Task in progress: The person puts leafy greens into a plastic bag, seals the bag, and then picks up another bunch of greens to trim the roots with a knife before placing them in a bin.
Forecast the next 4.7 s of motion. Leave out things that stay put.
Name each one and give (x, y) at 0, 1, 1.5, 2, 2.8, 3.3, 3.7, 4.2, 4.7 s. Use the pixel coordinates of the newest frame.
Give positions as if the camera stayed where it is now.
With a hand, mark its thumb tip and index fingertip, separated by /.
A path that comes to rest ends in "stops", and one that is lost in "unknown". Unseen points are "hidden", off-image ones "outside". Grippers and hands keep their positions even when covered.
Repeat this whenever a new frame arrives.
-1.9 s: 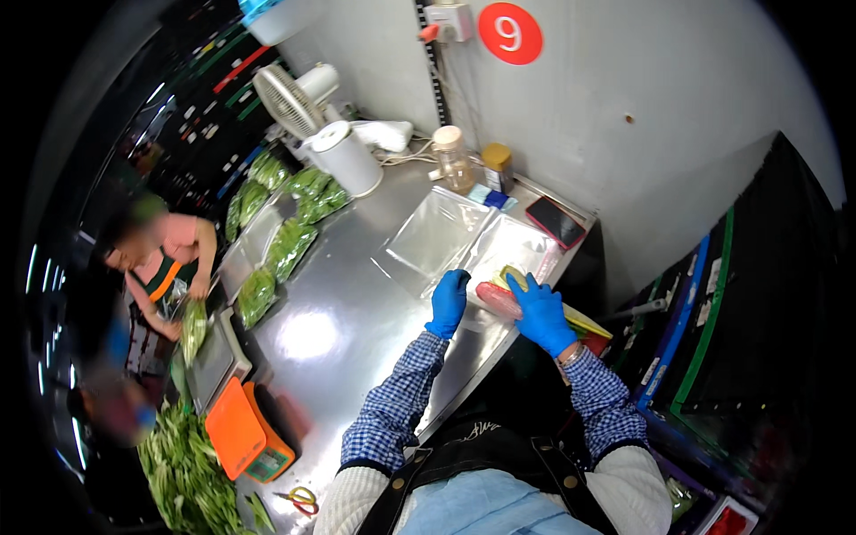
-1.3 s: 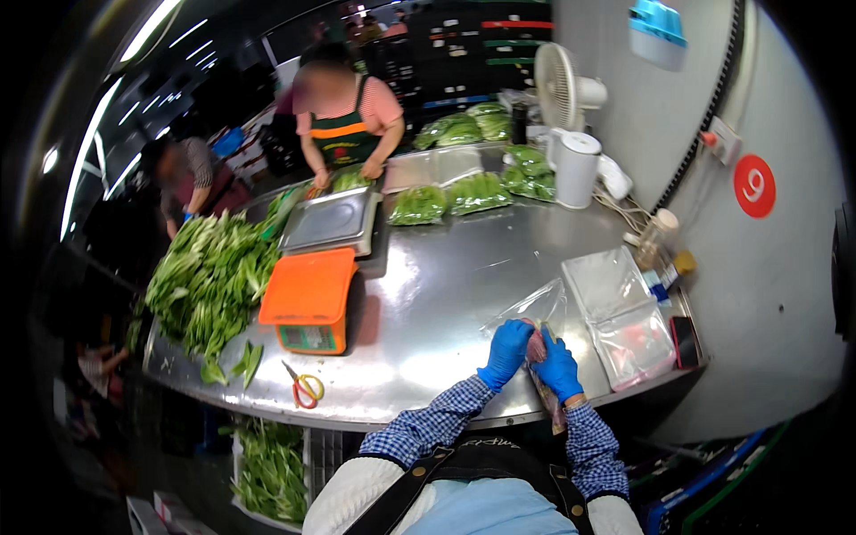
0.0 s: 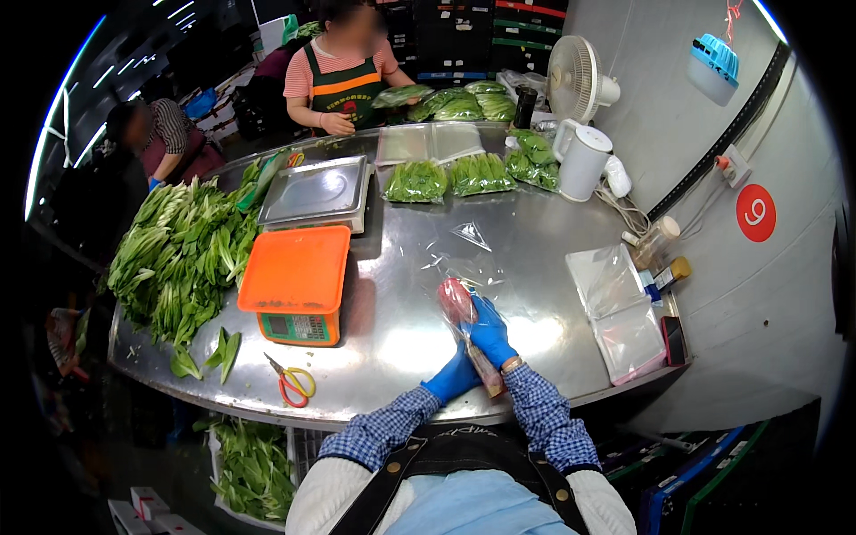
red and yellow rice bag sleeve: (469, 334) (459, 304) (467, 296) (467, 307) (512, 314) (511, 318) (509, 320) (495, 311) (499, 313)
clear plastic bag: (461, 274) (440, 280) (463, 293) (461, 296) (504, 313) (495, 316) (488, 319) (481, 311) (488, 317)
left hand: (464, 335)/(491, 333) (503, 322)/(491, 318) (517, 348)/(515, 344) (543, 318)/(540, 315) (574, 288)/(572, 259) (510, 337)/(479, 283) (501, 339)/(477, 285) (488, 329)/(477, 290) (489, 321)/(492, 305)
right hand: (462, 319)/(474, 288) (453, 295)/(467, 270) (448, 298)/(451, 271) (464, 299)/(450, 278) (489, 322)/(485, 319) (488, 311)/(482, 314) (499, 314)/(489, 310) (539, 313)/(533, 299) (531, 314)/(532, 310)

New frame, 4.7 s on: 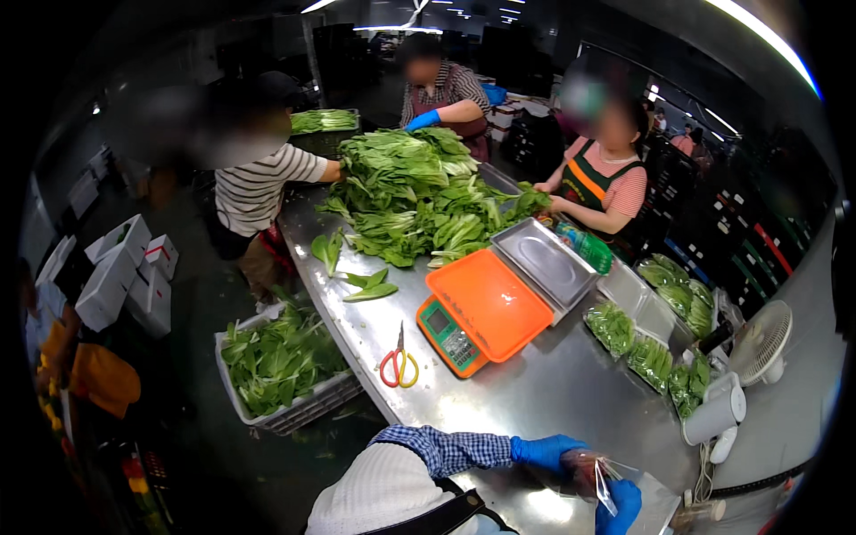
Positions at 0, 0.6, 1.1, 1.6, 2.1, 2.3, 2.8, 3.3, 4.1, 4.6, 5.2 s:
red and yellow rice bag sleeve: (588, 471) (564, 441) (572, 435) (728, 463) (635, 519) stops
clear plastic bag: (584, 468) (556, 441) (558, 438) (562, 456) (588, 472) (585, 471) (565, 474) (556, 462) (555, 440) stops
portion of leafy greens: hidden hidden hidden (560, 461) (573, 474) (573, 472) (555, 472) (547, 464) (570, 425) stops
left hand: (583, 471)/(594, 463) (572, 452)/(581, 432) (557, 452)/(564, 428) (546, 457)/(553, 434) (541, 458)/(552, 435) (536, 453)/(547, 439) (524, 441)/(532, 439) (540, 411)/(544, 407) (506, 440)/(502, 433) (485, 452)/(484, 458) (482, 463)/(480, 468)
right hand: (604, 490)/(606, 488) (604, 461)/(605, 460) (607, 452)/(613, 450) unknown

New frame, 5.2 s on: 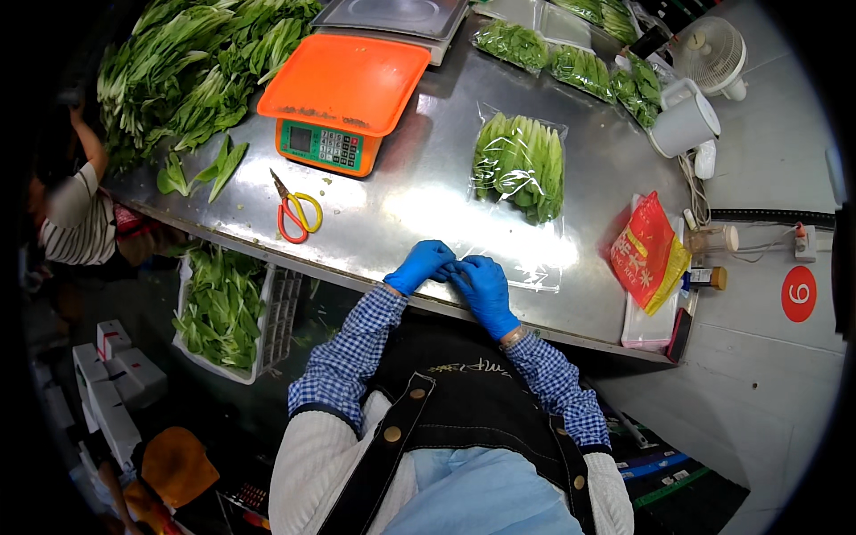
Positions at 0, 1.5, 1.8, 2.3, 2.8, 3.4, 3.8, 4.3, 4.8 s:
clear plastic bag: (519, 194) (525, 196) (554, 199) (545, 199) (530, 191) (530, 184) (531, 180) (517, 178) (515, 180)
portion of leafy greens: (519, 167) (537, 172) (564, 182) (555, 179) (537, 169) (531, 184) (530, 182) (516, 180) (515, 180)
left hand: (452, 254)/(453, 260) (436, 223)/(453, 209) (487, 237)/(498, 225) (559, 332)/(564, 326) (455, 224)/(473, 219) (456, 197)/(462, 202) (476, 176)/(479, 173) (471, 146)/(468, 156) (474, 155)/(460, 153)
right hand: (455, 277)/(460, 265) (583, 349)/(572, 340) (598, 396)/(636, 377) (576, 338)/(562, 303) (550, 250)/(549, 238) (560, 244)/(558, 238) (566, 191)/(556, 182) (554, 167)/(546, 175) (537, 172)/(549, 165)

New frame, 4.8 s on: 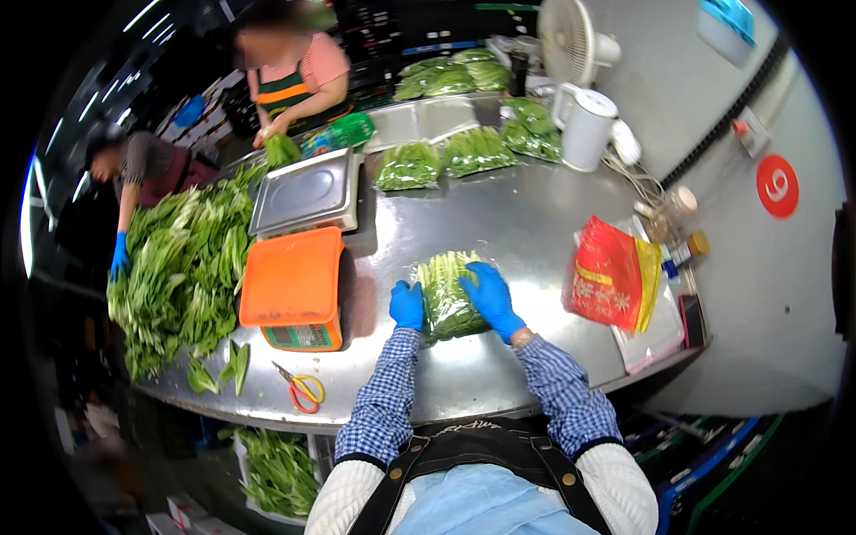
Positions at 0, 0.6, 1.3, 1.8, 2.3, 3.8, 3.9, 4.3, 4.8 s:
clear plastic bag: (452, 294) (496, 342) (567, 407) outside outside hidden hidden hidden hidden
portion of leafy greens: (452, 294) (490, 342) (565, 403) outside outside hidden hidden hidden hidden
red and yellow scissors: (302, 388) hidden hidden hidden hidden (297, 389) (296, 387) (316, 381) (330, 377)
left hand: (418, 284)/(409, 288) (493, 292)/(493, 294) (564, 361)/(572, 368) (578, 466)/(585, 463) (469, 387)/(478, 382) (214, 317)/(188, 304) (208, 310)/(182, 296) (180, 260)/(155, 243) (169, 263)/(143, 252)
right hand: (468, 276)/(477, 262) (523, 306)/(481, 300) (581, 491)/(583, 452) outside outside (317, 395)/(313, 378) (316, 397)/(310, 378) (333, 391)/(329, 368) (347, 388)/(349, 366)

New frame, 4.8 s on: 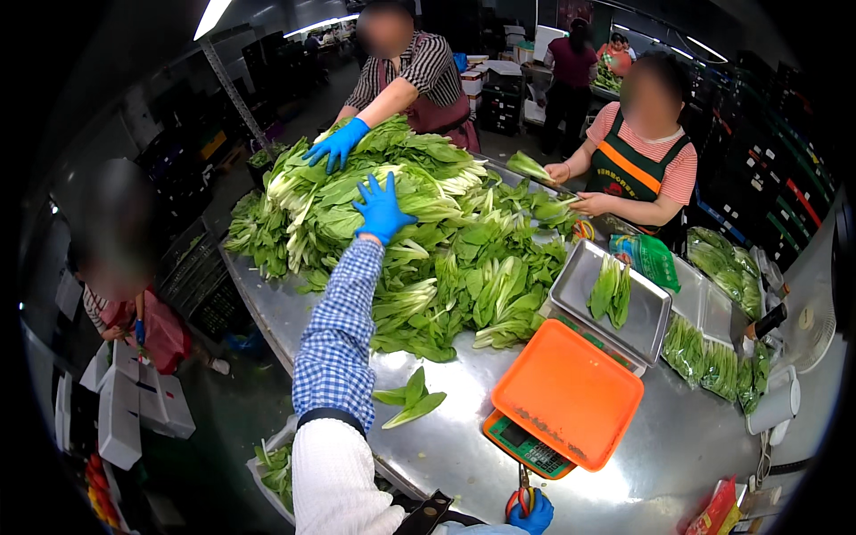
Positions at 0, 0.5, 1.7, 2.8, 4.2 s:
bunch of bok choy: (419, 198) (410, 196) (412, 233) (407, 412) (407, 412)
left hand: (415, 221)/(391, 175) (400, 211)/(384, 174) (381, 242)/(400, 205) (402, 284)/(423, 257) (348, 218)/(320, 189)

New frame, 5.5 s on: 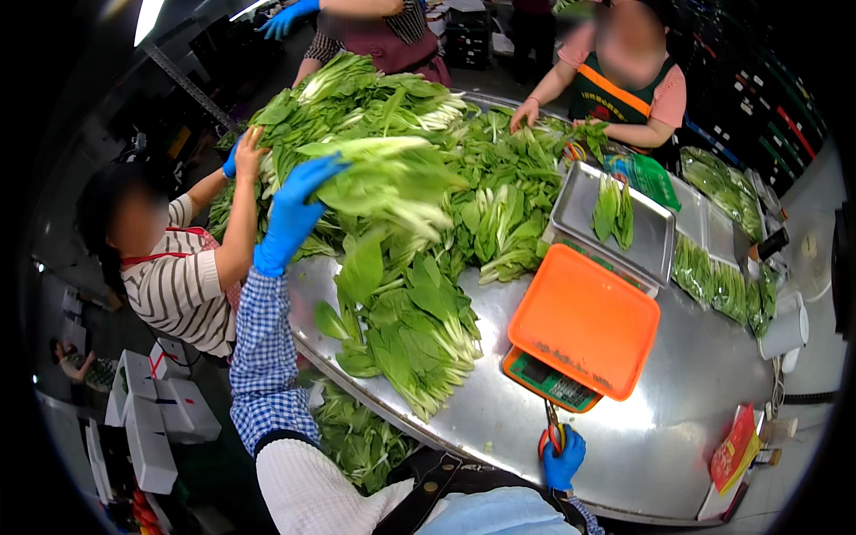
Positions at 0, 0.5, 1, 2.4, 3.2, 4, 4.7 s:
bunch of bok choy: (385, 185) (440, 289) stops
small bok choy plant: (495, 372) (495, 372) (495, 372) (494, 398) (383, 430) (400, 381) hidden
single bok choy plant: hidden hidden hidden hidden (403, 389) (424, 360) (385, 366)
left hand: (325, 201)/(343, 165) (389, 323)/(403, 292) (409, 403)/(386, 388) (440, 430)/(447, 425) (377, 436)/(383, 422) (381, 426)/(387, 417) (391, 414)/(393, 400)
right hand: (551, 445)/(567, 427) (554, 443)/(569, 427) (468, 397)/(490, 380) (507, 384)/(500, 376) (407, 430)/(408, 426) (442, 382)/(439, 378) (415, 405)/(414, 394)

